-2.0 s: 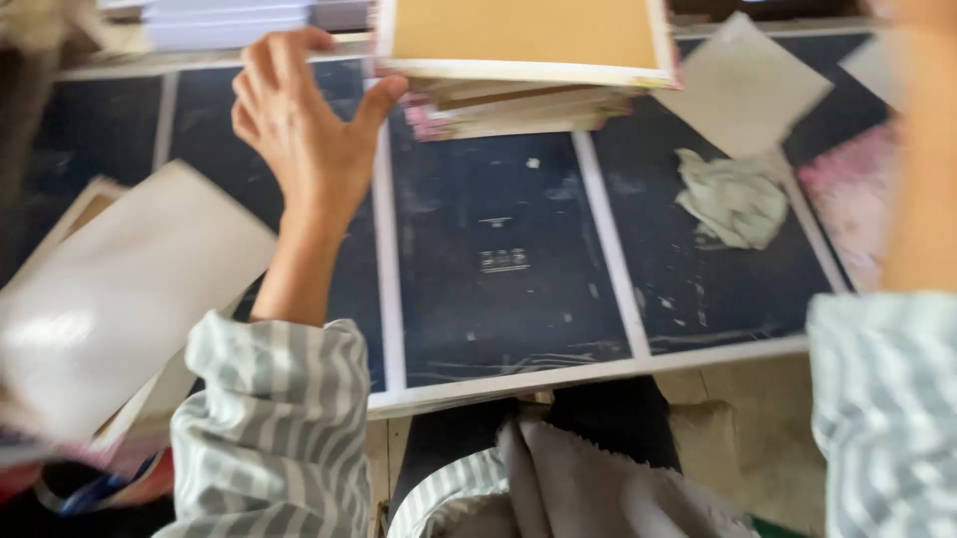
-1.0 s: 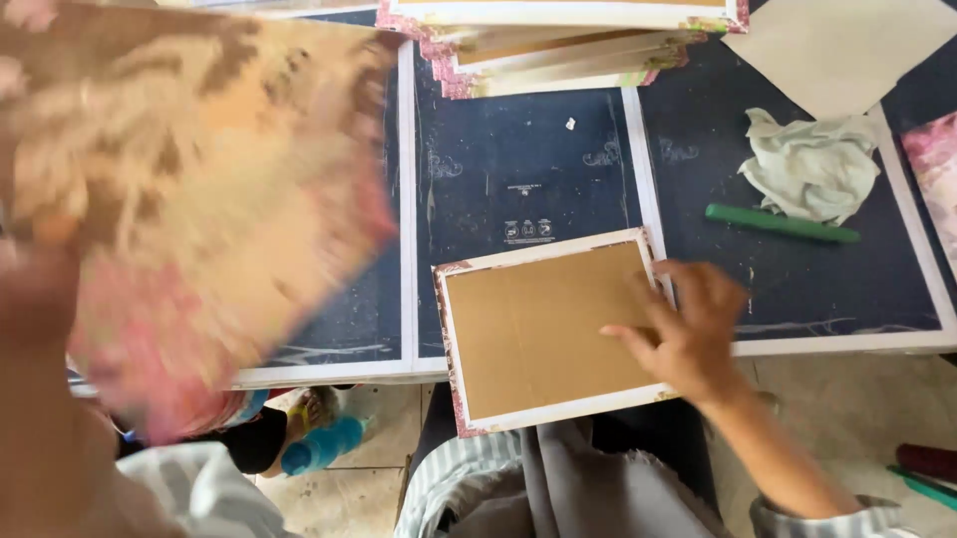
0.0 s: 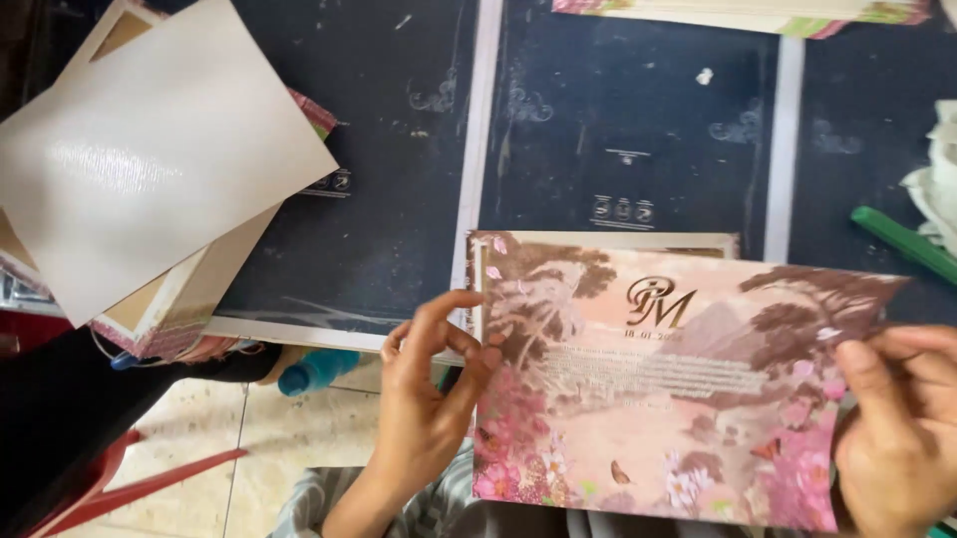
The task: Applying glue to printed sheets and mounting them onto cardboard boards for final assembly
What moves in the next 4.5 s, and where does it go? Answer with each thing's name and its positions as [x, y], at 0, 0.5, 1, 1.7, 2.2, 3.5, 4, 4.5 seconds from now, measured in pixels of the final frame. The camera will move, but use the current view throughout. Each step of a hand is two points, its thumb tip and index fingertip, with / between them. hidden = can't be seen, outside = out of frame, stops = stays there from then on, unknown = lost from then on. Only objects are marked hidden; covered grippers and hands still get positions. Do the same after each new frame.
white-bordered brown cardboard board: hidden hidden hidden hidden hidden [791, 100] [780, 198] [616, 247]
pink floral printed sheet: [665, 381] [641, 312] [632, 296] [641, 298] [633, 281] [621, 189] stops
pink floral printed sheet: [153, 161] [153, 161] [153, 161] [153, 161] [153, 161] [100, 149] [88, 128] [585, 355]
left hand: [493, 353]/[478, 301] [484, 290]/[477, 195] [480, 282]/[473, 171] [484, 273]/[480, 173] [491, 315]/[487, 256] outside [86, 224]/[13, 180] unknown
right hand: [849, 342]/[891, 334] [819, 266]/[838, 208] [806, 249]/[817, 194] [812, 253]/[822, 199] [750, 357]/[772, 288] outside/[956, 105] [885, 424]/[916, 324] [872, 319]/[905, 249]

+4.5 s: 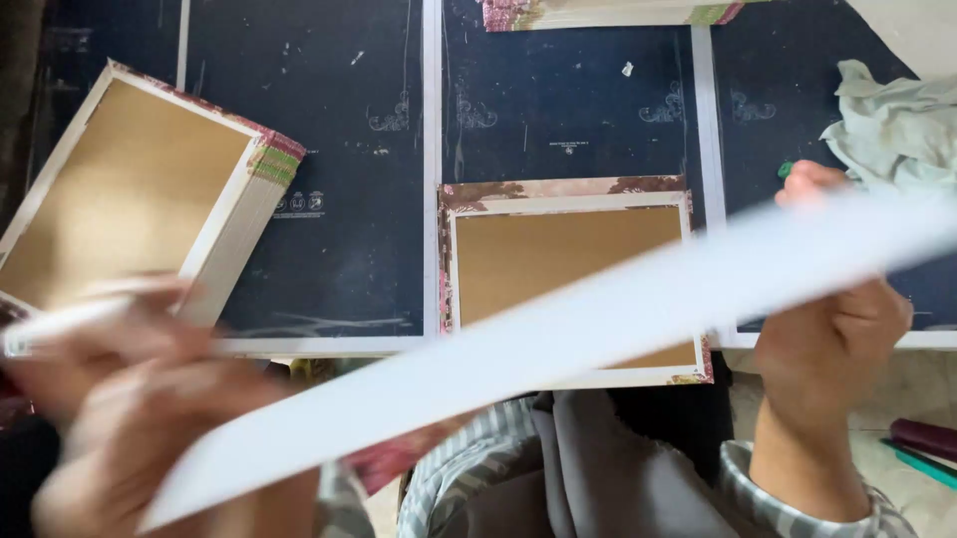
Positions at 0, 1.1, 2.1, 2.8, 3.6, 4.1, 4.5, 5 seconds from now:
white-bordered brown cardboard board: hidden hidden hidden hidden hidden outside [564, 279] [576, 216]
pink floral printed sheet: [553, 336] [585, 294] [583, 240] [579, 270] [539, 161] stops
pink floral printed sheet: hidden [169, 182] [169, 182] [169, 182] [100, 203] [258, 242] [404, 277] [621, 329]
right hand: [788, 263]/[805, 199] [719, 282]/[720, 220] [717, 214]/[737, 132] [716, 335]/[706, 264] unknown

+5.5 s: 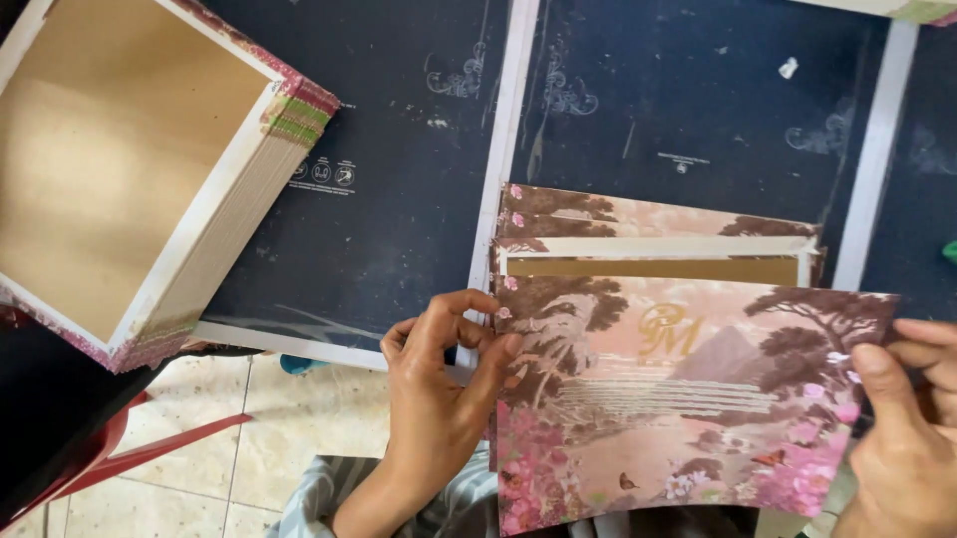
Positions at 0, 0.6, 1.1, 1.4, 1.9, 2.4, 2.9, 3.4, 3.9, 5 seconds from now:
white-bordered brown cardboard board: hidden hidden hidden hidden hidden outside [694, 447] [653, 393] [660, 374] hidden
pink floral printed sheet: [676, 398] [712, 339] [670, 312] [635, 341] [635, 379] [639, 228] [639, 228] [639, 228] [639, 228] hidden
pink floral printed sheet: hidden hidden hidden hidden hidden hidden [58, 258] [414, 392] [715, 505] [722, 365]
left hand: [518, 341]/[497, 318] [537, 250]/[524, 194] [521, 246]/[508, 189] [502, 282]/[487, 237] [500, 354]/[482, 263] [448, 404]/[428, 353] [333, 318]/[317, 316] unknown
right hand: [863, 348]/[899, 331] outside [952, 287]/outside [846, 296]/[863, 261] [874, 250]/[873, 257] outside outside [649, 524]/[697, 483] [946, 411]/outside [889, 345]/[953, 266]

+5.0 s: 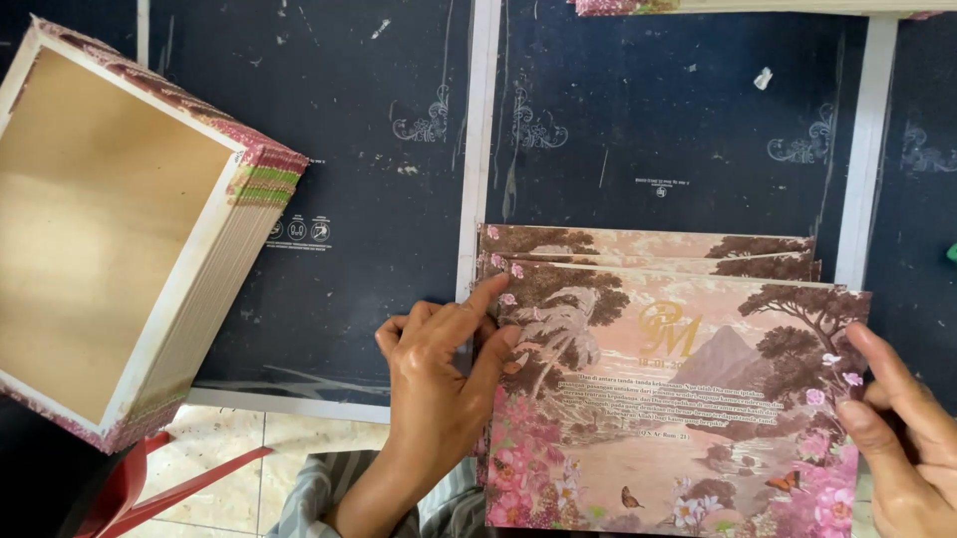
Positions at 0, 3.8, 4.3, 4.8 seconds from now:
pink floral printed sheet: [676, 403] [630, 366] stops
pink floral printed sheet: hidden outside [627, 453] [686, 537]
left hand: [513, 339]/[505, 287] outside [472, 452]/[457, 443] outside
right hand: [843, 408]/[858, 335] outside outside [870, 461]/[858, 450]

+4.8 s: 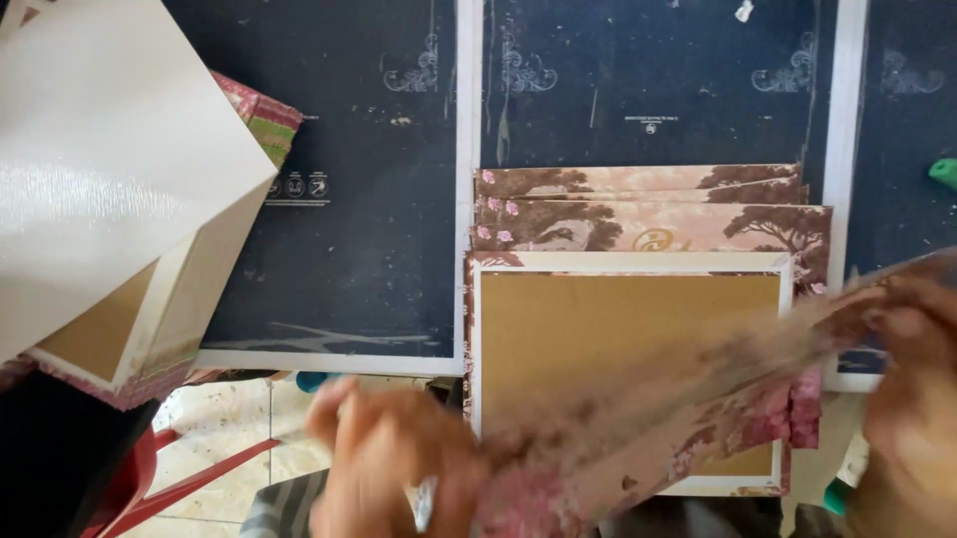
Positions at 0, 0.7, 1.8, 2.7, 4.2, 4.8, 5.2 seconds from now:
pink floral printed sheet: [695, 407] [636, 377] [620, 373] [614, 295] [640, 322] stops
pink floral printed sheet: [112, 164] [112, 164] [112, 164] [112, 164] [112, 164] [4, 182] [143, 201]
green stick tool: [944, 172] [944, 172] [944, 172] [832, 314] [734, 98] outside [743, 536]
left hand: [460, 464]/[472, 460] [452, 339]/[451, 264] [457, 340]/[450, 271] [639, 449]/[671, 413] [409, 270]/[391, 261] [137, 47]/[89, 2] outside
right hand: [892, 307]/[881, 295] [805, 312]/[812, 268] [793, 320]/[801, 272] [864, 320]/[849, 294] [651, 107]/[705, 38] outside [674, 485]/[663, 455]

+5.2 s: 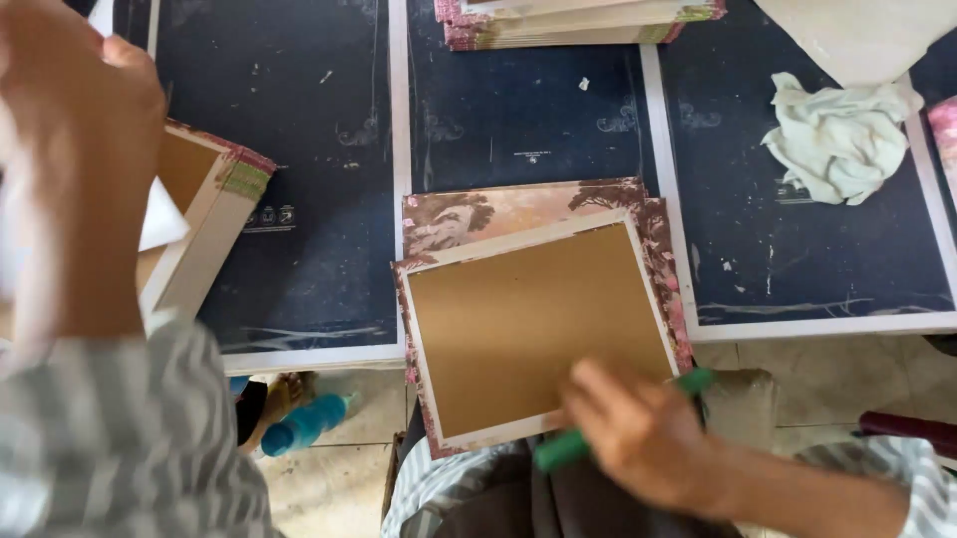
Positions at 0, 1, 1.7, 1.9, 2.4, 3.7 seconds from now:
white-bordered brown cardboard board: [538, 332] [423, 314] hidden hidden hidden hidden
pink floral printed sheet: [157, 212] [638, 285] [578, 309] [570, 266] [544, 315] [538, 280]
green stick tool: [621, 421] hidden [744, 277] [739, 238] [684, 249] [708, 288]
left hand: [111, 39]/[103, 67] [432, 279]/[433, 291] [413, 282]/[405, 233] [406, 245]/[396, 188] [418, 292]/[411, 258] [570, 397]/[584, 307]
right hand: [575, 404]/[566, 385] [817, 290]/[811, 277] [700, 277]/[714, 222] [698, 235]/[711, 176] [659, 267]/[657, 227] [660, 339]/[665, 259]

